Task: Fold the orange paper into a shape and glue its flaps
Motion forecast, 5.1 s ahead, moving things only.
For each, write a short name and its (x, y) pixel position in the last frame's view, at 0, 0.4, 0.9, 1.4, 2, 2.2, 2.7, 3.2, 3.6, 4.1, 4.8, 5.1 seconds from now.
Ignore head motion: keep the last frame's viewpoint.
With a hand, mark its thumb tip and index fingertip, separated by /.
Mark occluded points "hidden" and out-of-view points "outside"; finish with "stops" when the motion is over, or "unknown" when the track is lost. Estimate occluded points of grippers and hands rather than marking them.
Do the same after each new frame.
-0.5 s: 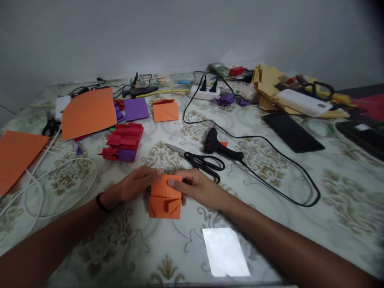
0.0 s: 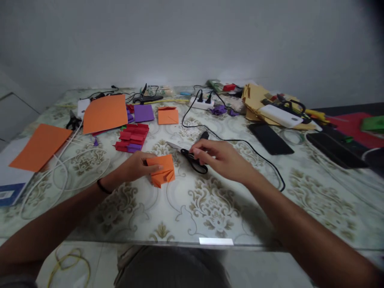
folded orange paper: (161, 170) (162, 177) (164, 190) (170, 212) (175, 183) (174, 182) (172, 188) (172, 189) (172, 188) (172, 188) stops
black hot glue gun: (202, 141) (209, 144) (211, 146) (222, 141) (224, 160) (213, 172) (200, 180) (199, 182) (199, 181) (201, 179) (202, 177) (203, 175)
left hand: (162, 168)/(155, 170) (159, 173)/(167, 161) (164, 184)/(170, 177) (170, 198)/(176, 200) (177, 171)/(179, 166) (177, 168)/(179, 167) (174, 169)/(181, 171) (173, 169)/(181, 171) (173, 169)/(182, 172) (175, 170)/(180, 171) (174, 169)/(173, 172) (174, 168)/(173, 172)
right hand: (193, 152)/(192, 157) (213, 150)/(210, 153) (213, 152)/(213, 145) (221, 150)/(222, 144) (210, 166)/(218, 171) (205, 178)/(208, 180) (199, 184)/(203, 185) (197, 185)/(203, 186) (197, 185)/(204, 186) (197, 183)/(203, 185) (198, 180)/(205, 183) (198, 178)/(205, 181)

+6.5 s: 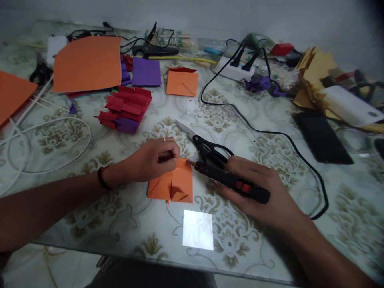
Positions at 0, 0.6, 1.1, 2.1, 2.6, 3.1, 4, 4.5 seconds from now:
black hot glue gun: (230, 181) (228, 179) (228, 179) (224, 177) (221, 178) (219, 181) (215, 183) (243, 167)
right hand: (219, 181)/(231, 189) (218, 180)/(230, 189) (220, 180)/(227, 187) (222, 180)/(228, 185) (217, 181)/(223, 186) (214, 184)/(222, 189) (207, 189)/(209, 183) (224, 175)/(236, 177)

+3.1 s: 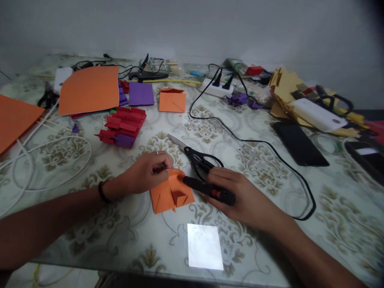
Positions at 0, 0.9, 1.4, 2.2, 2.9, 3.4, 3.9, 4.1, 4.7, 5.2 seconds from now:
folded orange paper: (172, 191) (171, 191) (172, 191) (173, 193) (173, 195) (171, 196) (170, 198) (170, 198) (172, 196) (172, 200)
black hot glue gun: (208, 189) (205, 191) (226, 175) (240, 144) (243, 145) stops
left hand: (169, 172)/(168, 174) (169, 173)/(167, 175) (167, 172)/(166, 175) (166, 173)/(170, 178) (172, 181)/(174, 182) (170, 182)/(176, 185) (174, 189)/(178, 186) (174, 187)/(175, 187) (176, 190)/(172, 176) (177, 200)/(170, 182)
right hand: (205, 192)/(212, 197) (199, 197)/(201, 191) (212, 183)/(224, 184) (245, 147)/(247, 143) (200, 188)/(189, 181) (187, 202)/(179, 191) (185, 205)/(175, 195) (187, 205)/(177, 194) (191, 189)/(183, 180) (188, 189)/(182, 174)

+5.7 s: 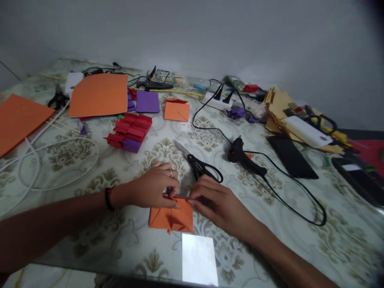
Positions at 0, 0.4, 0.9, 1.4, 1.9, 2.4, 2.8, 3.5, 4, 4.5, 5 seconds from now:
folded orange paper: (172, 214) (176, 197) (179, 199) (174, 198) (176, 201) (175, 202) (174, 202) (173, 205) (172, 206) (171, 206) (175, 208)
left hand: (176, 206)/(171, 197) (180, 189)/(165, 191) (182, 184)/(168, 193) (181, 185)/(174, 192) (178, 191)/(164, 192) (173, 194)/(165, 195) (171, 194)/(164, 195) (173, 197)/(162, 194) (170, 198)/(163, 197) (171, 200)/(162, 198) (181, 195)/(163, 195)
right hand: (189, 199)/(191, 203) (189, 180)/(187, 189) (193, 188)/(197, 200) (188, 191)/(191, 203) (188, 193)/(195, 207) (183, 198)/(196, 210) (182, 201)/(193, 211) (184, 201)/(195, 210) (183, 200)/(193, 209) (185, 197)/(186, 205) (189, 192)/(193, 204)

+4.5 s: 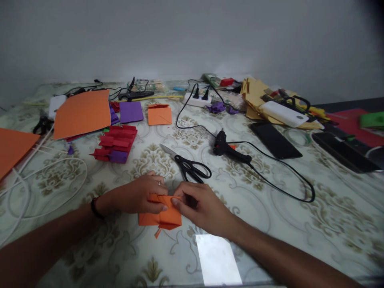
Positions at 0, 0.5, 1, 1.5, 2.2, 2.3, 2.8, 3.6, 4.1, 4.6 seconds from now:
folded orange paper: (162, 211) (166, 212) (167, 196) (167, 198) (168, 195) (167, 192) (175, 195) (169, 195) (167, 203) (167, 189)
black hot glue gun: (227, 148) (227, 148) (227, 148) (227, 148) (227, 148) (227, 148) (227, 148) (225, 147) (230, 145) (236, 146)
left hand: (164, 205)/(154, 204) (170, 198)/(154, 202) (168, 184)/(150, 190) (168, 197)/(152, 195) (167, 196)/(163, 198) (166, 192)/(158, 196) (168, 193)/(175, 176) (164, 182)/(171, 175) (161, 185)/(173, 192) (161, 180)/(173, 173)
right hand: (173, 199)/(176, 207) (176, 194)/(182, 205) (178, 189)/(191, 202) (176, 192)/(185, 204) (178, 189)/(179, 194) (176, 193)/(180, 197) (181, 186)/(193, 196) (225, 152)/(229, 148) (223, 153)/(231, 146) (224, 156)/(224, 157)

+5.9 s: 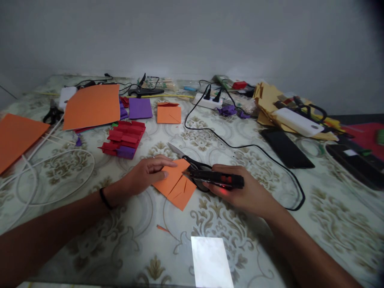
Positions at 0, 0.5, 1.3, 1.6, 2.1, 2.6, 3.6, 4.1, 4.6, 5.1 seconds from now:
folded orange paper: (175, 184) (175, 184) (174, 185) (175, 187) (179, 191) (179, 194) stops
black hot glue gun: (216, 178) (218, 176) (221, 173) (221, 173) (221, 174) (218, 177) (204, 184) (199, 187) (197, 189) (202, 189)
left hand: (168, 175)/(177, 168) (168, 175)/(176, 168) (168, 175)/(177, 169) (168, 176)/(177, 173) (171, 181)/(178, 179) (171, 189)/(175, 176) (169, 188)/(175, 172) (168, 189)/(175, 172) (168, 187)/(174, 171) (168, 187)/(172, 174)
right hand: (203, 183)/(211, 189) (205, 181)/(217, 188) (208, 178)/(224, 185) (208, 179)/(223, 185) (207, 179)/(221, 187) (205, 181)/(215, 190) (198, 186)/(207, 195) (195, 189)/(205, 197) (194, 191)/(203, 198) (198, 191)/(204, 197)

